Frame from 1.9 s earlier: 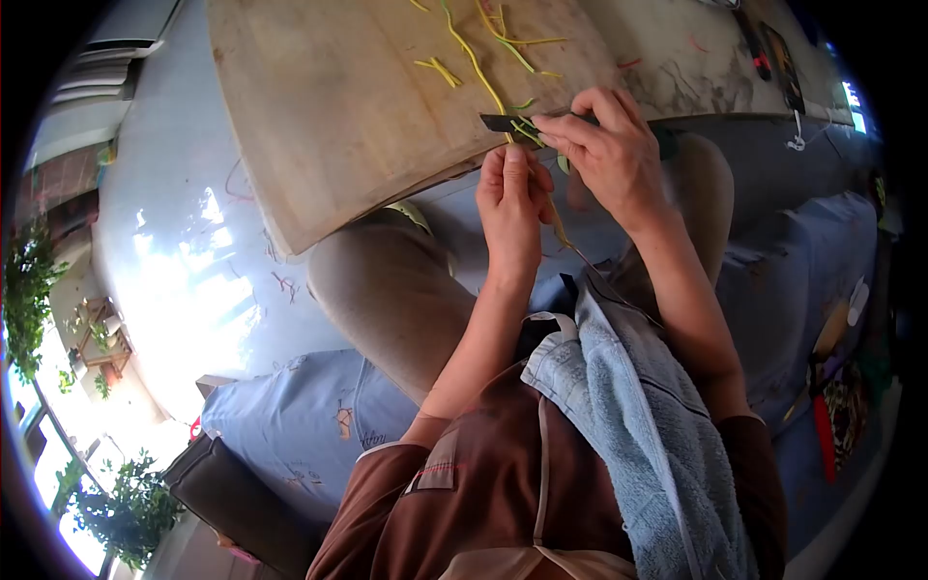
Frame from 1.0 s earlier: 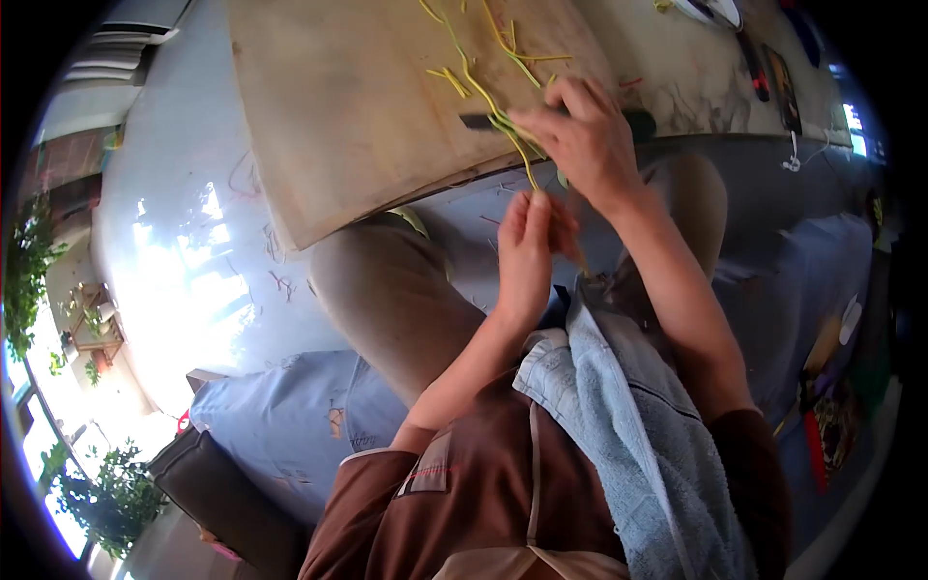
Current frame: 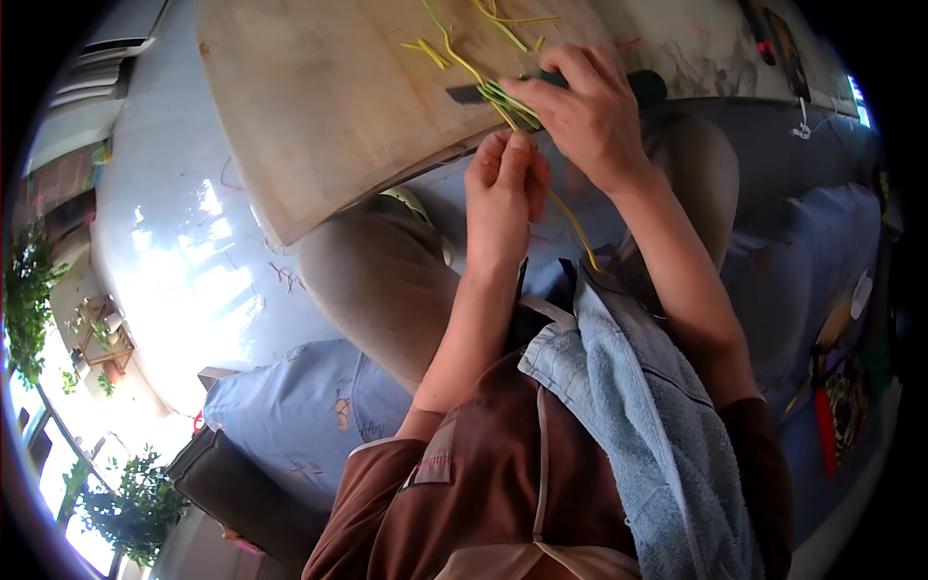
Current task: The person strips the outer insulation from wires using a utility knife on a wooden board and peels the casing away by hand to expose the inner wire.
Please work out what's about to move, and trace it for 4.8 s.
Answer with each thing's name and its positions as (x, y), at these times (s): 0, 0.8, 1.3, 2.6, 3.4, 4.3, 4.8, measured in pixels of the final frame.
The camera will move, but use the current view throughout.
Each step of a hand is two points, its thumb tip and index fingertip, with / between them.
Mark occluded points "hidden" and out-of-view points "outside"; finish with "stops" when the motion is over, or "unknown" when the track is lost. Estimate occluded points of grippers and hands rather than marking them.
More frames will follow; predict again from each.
green-handled utility knife: (548, 83) (578, 103) (563, 92) (546, 76) (543, 65) (557, 108) (561, 101)
left hand: (519, 132)/(533, 150) (518, 129)/(539, 140) (515, 129)/(533, 144) (509, 131)/(528, 145) (517, 133)/(529, 153) (528, 150)/(544, 160) (526, 140)/(543, 149)
right hand: (542, 97)/(513, 82) (572, 119)/(552, 102) (554, 109)/(534, 92) (524, 88)/(512, 71) (517, 78)/(507, 63) (537, 118)/(524, 102) (552, 121)/(534, 104)

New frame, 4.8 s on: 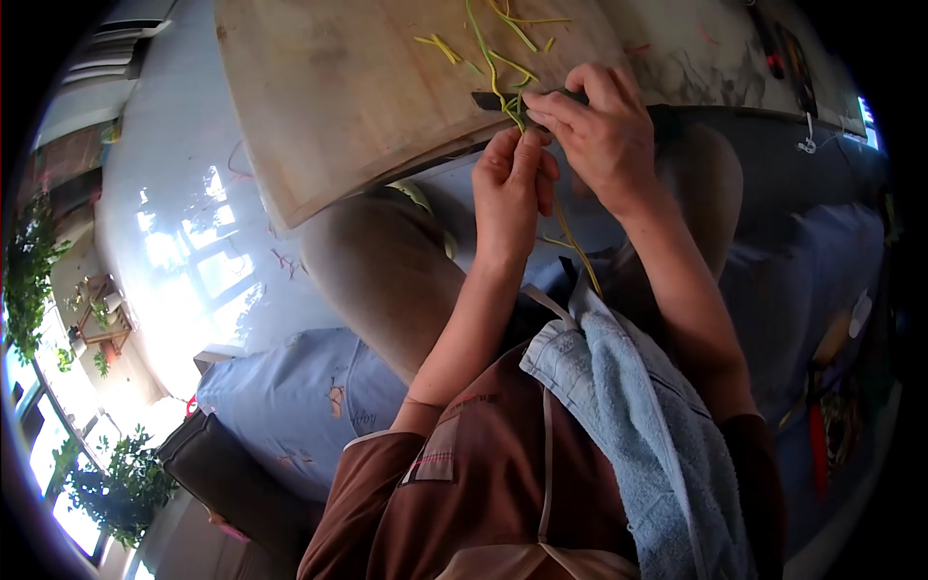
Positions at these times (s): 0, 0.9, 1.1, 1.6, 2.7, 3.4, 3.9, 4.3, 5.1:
green-handled utility knife: (568, 100) (565, 90) (559, 65) (589, 106) (570, 78) outside (575, 87) (567, 100) (577, 93)
long yellow insulated wire: (505, 107) (513, 105) (520, 109) (513, 95) (501, 104) (509, 90) (520, 131) (498, 82) (512, 106)
left hand: (532, 135)/(548, 146) (535, 129)/(552, 144) (541, 131)/(556, 144) (546, 138)/(553, 141) (524, 122)/(540, 140) (539, 135)/(553, 154) (545, 175)/(549, 179) (522, 138)/(537, 151) (532, 125)/(548, 141)
right hand: (558, 118)/(542, 102) (550, 114)/(538, 88) (540, 71)/(526, 52) (575, 123)/(563, 104) (560, 96)/(541, 81) outside (549, 102)/(540, 85) (545, 115)/(536, 98) (562, 106)/(553, 92)

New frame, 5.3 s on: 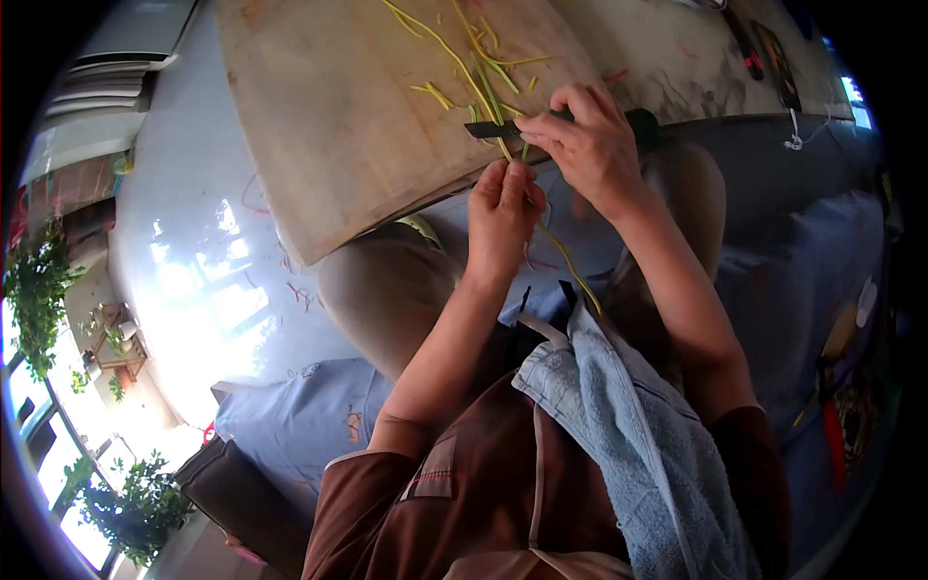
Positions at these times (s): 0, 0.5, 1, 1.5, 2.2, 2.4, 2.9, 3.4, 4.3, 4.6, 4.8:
green-handled utility knife: (557, 122) (520, 61) (558, 135) (563, 133) (553, 118) (550, 116) (522, 70) (575, 118) (569, 136) (563, 128) (571, 134)
long yellow insulated wire: (503, 146) (495, 129) (505, 142) (508, 138) (499, 132) (499, 132) (500, 133) (518, 149) (503, 134) stops
left hand: (518, 163)/(536, 178) (515, 158)/(535, 175) (526, 175)/(547, 185) (530, 165)/(548, 186) (520, 160)/(538, 182) (522, 160)/(537, 184) (519, 163)/(536, 185) (544, 186)/(557, 194) (524, 167)/(544, 181) (522, 159)/(538, 180) (517, 157)/(534, 177)
right hand: (548, 137)/(533, 128) (496, 76)/(488, 68) (543, 151)/(531, 138) (557, 149)/(541, 137) (546, 139)/(533, 128) (541, 136)/(528, 127) (496, 70)/(493, 67) (559, 134)/(549, 120) (565, 155)/(548, 144) (553, 148)/(543, 137) (561, 154)/(551, 143)

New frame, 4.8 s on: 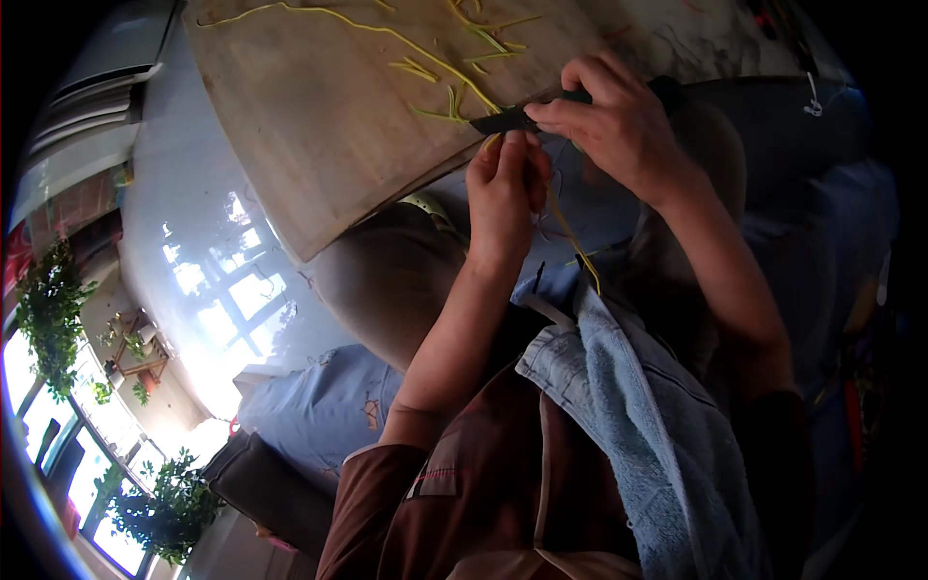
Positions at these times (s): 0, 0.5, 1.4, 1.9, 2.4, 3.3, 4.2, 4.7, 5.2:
green-handled utility knife: (573, 101) (561, 91) (499, 1) outside (502, 2) stops
long yellow insulated wire: (489, 104) (489, 101) (485, 96) (489, 100) (504, 97) (500, 142) (427, 229) (492, 190) (529, 196)
left hand: (513, 131)/(534, 151) (516, 130)/(535, 150) (537, 150)/(559, 161) (531, 144)/(552, 151) outside/(457, 2) (638, 337)/(636, 330) (253, 148)/(274, 146) (229, 63)/(237, 69) (483, 184)/(533, 205)
right hand: (563, 125)/(550, 113) (547, 117)/(537, 104) (460, 19)/(454, 9) outside (654, 346)/(624, 323) (645, 356)/(630, 313) (725, 422)/(697, 427) (723, 473)/(703, 470) (680, 402)/(671, 381)

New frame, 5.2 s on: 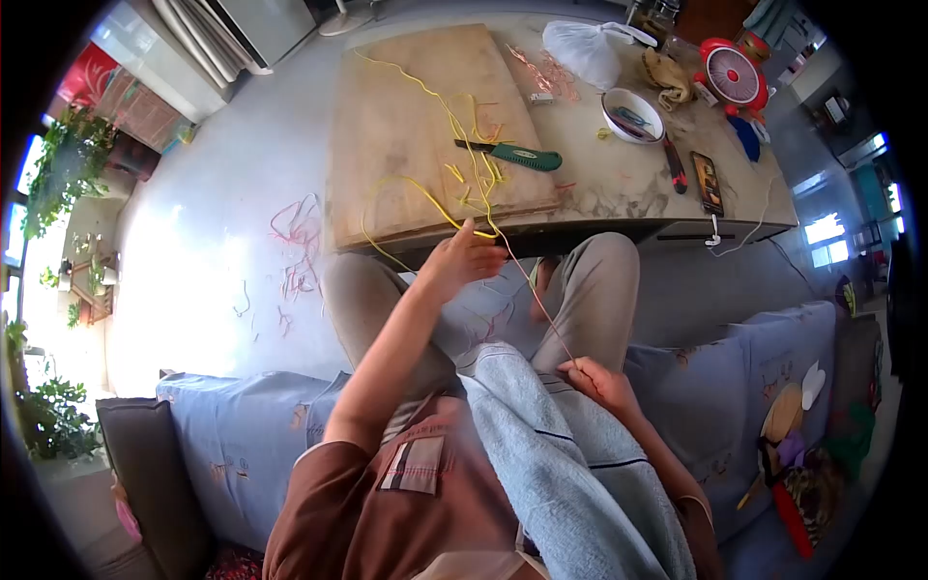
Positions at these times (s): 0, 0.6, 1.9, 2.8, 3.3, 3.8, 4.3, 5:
long yellow insulated wire: (492, 223) (456, 219) (429, 168) (449, 156) (490, 142) (495, 169) (496, 195) (456, 204)
left hand: (471, 221)/(491, 246) (444, 212)/(453, 214) (229, 139)/(235, 137) (387, 108)/(408, 107) (425, 78)/(441, 77) (432, 96)/(445, 100) (473, 217)/(503, 229) (315, 142)/(332, 148)
right hand: (570, 374)/(564, 371) (476, 248)/(468, 261) (535, 271)/(526, 286) (632, 394)/(612, 405) (564, 333)/(547, 333) (542, 270)/(529, 265) (509, 209)/(495, 216) (520, 290)/(507, 304)

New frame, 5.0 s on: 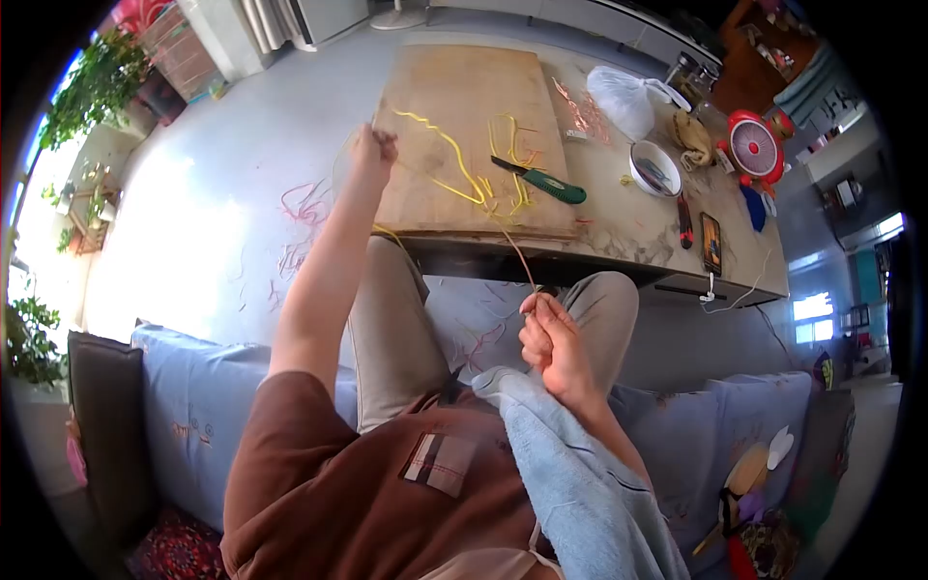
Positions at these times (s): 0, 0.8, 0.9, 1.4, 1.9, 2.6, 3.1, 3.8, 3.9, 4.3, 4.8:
green-handled utility knife: (541, 181) (541, 181) (541, 181) (545, 170) (537, 232) (527, 229) (532, 236) (531, 234) (531, 233) (537, 237) (543, 243)
long yellow insulated wire: (493, 213) (485, 230) (483, 234) (486, 223) (488, 224) (486, 227) (487, 215) (493, 216) (494, 215) (501, 220) (506, 222)
left hand: (364, 123)/(379, 133) (483, 237)/(495, 246) (483, 248)/(495, 254) (488, 233)/(498, 239) (492, 231)/(501, 240) (492, 241)/(496, 240) (490, 235)/(497, 241) (495, 235)/(501, 240) (497, 235)/(501, 240) (505, 236)/(509, 245) (511, 241)/(515, 249)
right hand: (542, 303)/(528, 313) (535, 280)/(536, 276) (559, 234)/(560, 227) (549, 182)/(547, 161) (531, 241)/(531, 221) (520, 235)/(519, 221) (523, 246)/(519, 226) (522, 241)/(520, 228) (523, 240)/(520, 227) (530, 243)/(527, 231) (537, 250)/(533, 235)

